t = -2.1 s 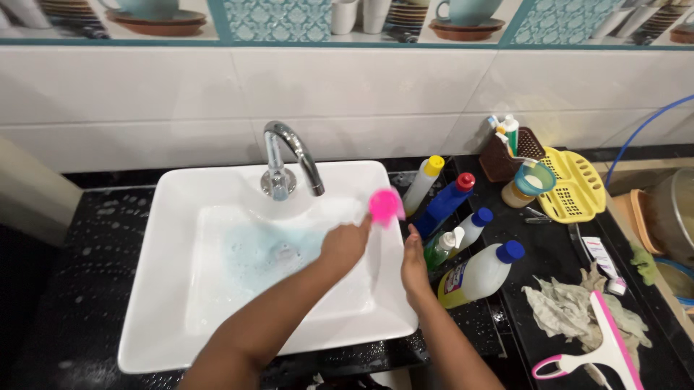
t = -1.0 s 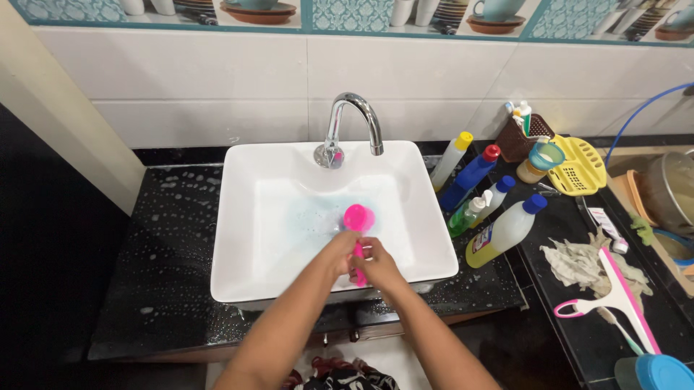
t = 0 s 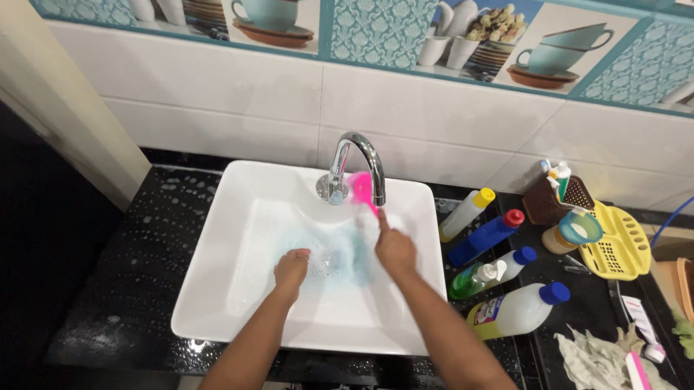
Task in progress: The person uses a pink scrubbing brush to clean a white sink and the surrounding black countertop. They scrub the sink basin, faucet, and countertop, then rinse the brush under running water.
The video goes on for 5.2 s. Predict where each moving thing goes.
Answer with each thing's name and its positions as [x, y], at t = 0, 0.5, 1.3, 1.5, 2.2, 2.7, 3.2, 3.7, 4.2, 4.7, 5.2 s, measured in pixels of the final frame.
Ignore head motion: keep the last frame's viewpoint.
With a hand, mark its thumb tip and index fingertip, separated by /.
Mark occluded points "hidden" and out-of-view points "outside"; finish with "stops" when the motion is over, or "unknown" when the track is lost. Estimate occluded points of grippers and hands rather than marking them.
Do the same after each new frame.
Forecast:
pink scrubbing brush: [363, 192] [402, 189] [300, 232] [325, 226] [296, 196] [322, 221] [253, 283] [255, 205] [230, 222] [241, 180] [227, 241]
left hand: [304, 254]/[309, 253] [306, 256]/[310, 255] [286, 249]/[283, 242] [269, 252]/[270, 245] [268, 251]/[273, 246] [265, 251]/[271, 244] [251, 244]/[245, 227] [216, 242]/[202, 213] [193, 193]/[207, 184] [218, 202]/[211, 189] [204, 228]/[209, 218]
right hand: [385, 229]/[384, 205] [404, 232]/[407, 207] [325, 262]/[318, 236] [358, 259]/[342, 233] [334, 230]/[316, 203] [365, 255]/[342, 226] [287, 299]/[273, 282] [284, 236]/[273, 210] [243, 248]/[239, 226] [267, 222]/[255, 188] [246, 268]/[245, 254]

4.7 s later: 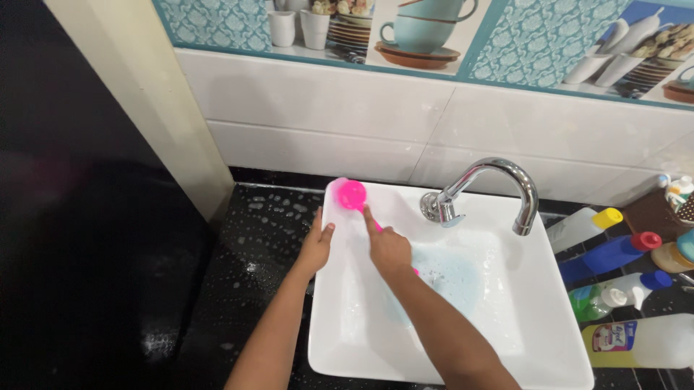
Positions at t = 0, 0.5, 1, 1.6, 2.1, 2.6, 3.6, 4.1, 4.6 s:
pink scrubbing brush: [354, 198] [351, 263] [422, 283] [467, 293] [368, 242] [478, 238] [395, 308] [441, 244] [436, 297]
left hand: [333, 222]/[319, 207] [329, 250]/[323, 238] [393, 303]/[382, 273] [458, 303]/[465, 317] [359, 265]/[354, 247] [467, 254]/[465, 244] [375, 314]/[380, 304] [418, 256]/[425, 244] [412, 311]/[419, 294]
right hand: [380, 242]/[368, 207] [375, 292]/[367, 276] [446, 330]/[441, 300] [468, 323]/[459, 314] [547, 303]/[581, 279] [560, 300]/[575, 274] stops

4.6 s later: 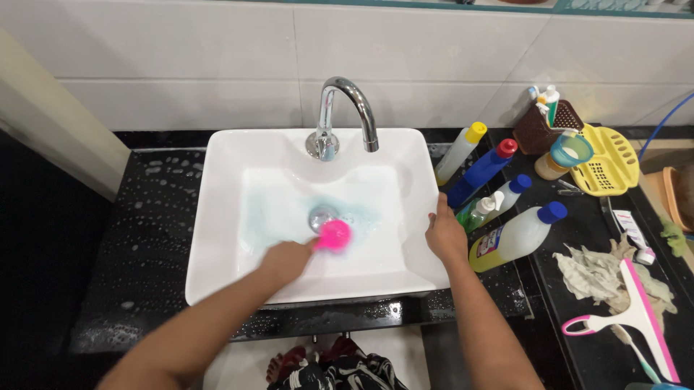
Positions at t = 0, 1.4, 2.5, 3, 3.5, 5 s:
pink scrubbing brush: [332, 236] [410, 247] [403, 256] [365, 215] [325, 204] [247, 144]
left hand: [308, 252]/[317, 236] [391, 259]/[394, 248] [377, 259]/[384, 256] [362, 235]/[363, 238] [274, 217]/[274, 211] [256, 214]/[264, 213]
right hand: [434, 214]/[444, 193] [481, 195]/[453, 193] [500, 237]/[469, 225] [341, 256]/[353, 244] [346, 233]/[345, 221] [279, 181]/[270, 155]

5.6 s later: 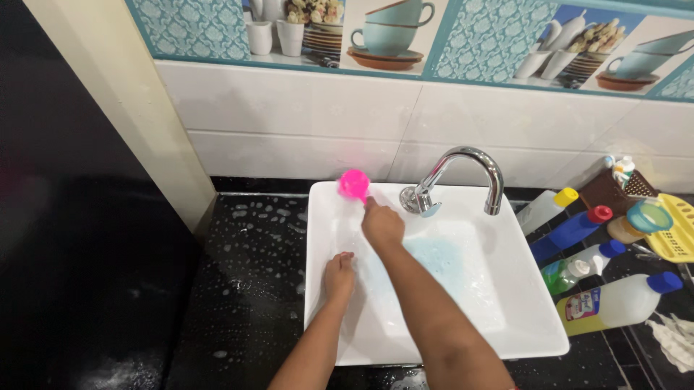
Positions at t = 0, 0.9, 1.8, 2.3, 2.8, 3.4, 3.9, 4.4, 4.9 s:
pink scrubbing brush: [356, 187] [388, 197] [442, 192] [468, 237] [346, 252] [327, 240] [345, 238] [375, 281] [362, 318]
left hand: [342, 258]/[349, 259] [348, 261]/[357, 260] [374, 266]/[363, 270] [358, 266]/[360, 262] [326, 232]/[305, 218] [290, 215]/[308, 207] [318, 236]/[307, 221] [324, 291]/[313, 273] [299, 293]/[314, 281]
right hand: [365, 208]/[365, 204] [403, 225]/[404, 226] [462, 207]/[463, 222] [482, 254]/[479, 256] [367, 269]/[365, 268] [342, 258]/[344, 262] [357, 255]/[364, 261] [399, 292]/[405, 294] [393, 322]/[390, 317]

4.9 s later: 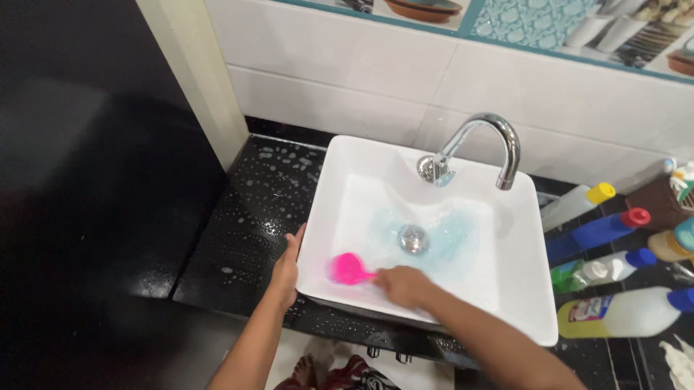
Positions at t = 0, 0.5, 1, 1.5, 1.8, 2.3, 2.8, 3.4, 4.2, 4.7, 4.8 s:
pink scrubbing brush: [351, 271] [324, 209] [352, 218] [395, 202] [394, 237] [443, 230] [359, 272] [383, 293] [470, 304] [443, 317] [450, 334]
left hand: [291, 231]/[310, 226] [279, 196]/[308, 187] [309, 218]/[310, 207] [319, 213]/[323, 177] [323, 207]/[332, 180] [361, 245]/[361, 219] [345, 277]/[331, 288] [364, 288]/[360, 282] [368, 283]/[357, 270] [410, 281]/[403, 292] [422, 283]/[409, 299]
right hand: [380, 281]/[380, 276] [342, 225]/[347, 223] [369, 230]/[377, 230] [407, 217]/[414, 226] [410, 255]/[416, 264] [455, 245]/[462, 258] [392, 291]/[393, 282] [419, 296]/[409, 296] [500, 316]/[483, 310] [472, 343]/[465, 325] [477, 359]/[475, 345]

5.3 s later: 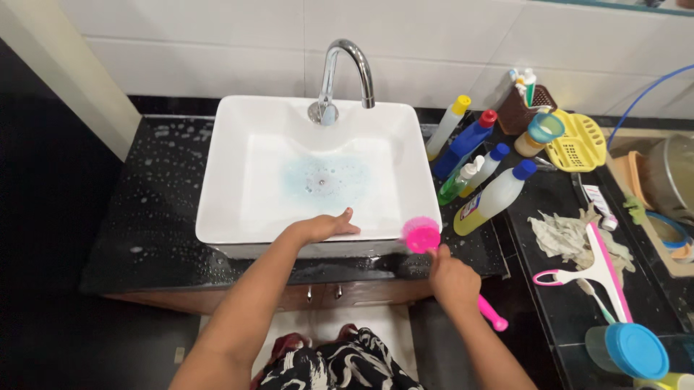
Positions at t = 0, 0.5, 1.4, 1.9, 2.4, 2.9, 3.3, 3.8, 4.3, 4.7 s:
pink scrubbing brush: [424, 238] [273, 243] [429, 229] [343, 177] [289, 168] [398, 153] [423, 146] [414, 133] [421, 189] [391, 176]
left hand: [352, 212]/[358, 232] [239, 217]/[248, 232] [352, 233]/[351, 239] [360, 205]/[358, 197] [282, 191]/[281, 179] [389, 174]/[386, 163] [393, 173]/[408, 148] [384, 156]/[400, 136] [379, 200]/[404, 189] [354, 192]/[378, 174]
right hand: [432, 252]/[442, 256] [287, 257]/[296, 253] [436, 236]/[449, 240] [352, 205]/[339, 194] [414, 188]/[432, 163] [426, 174]/[433, 166] [439, 166]/[442, 160] [445, 166]/[444, 164] [452, 171]/[450, 170] [427, 179]/[430, 171]

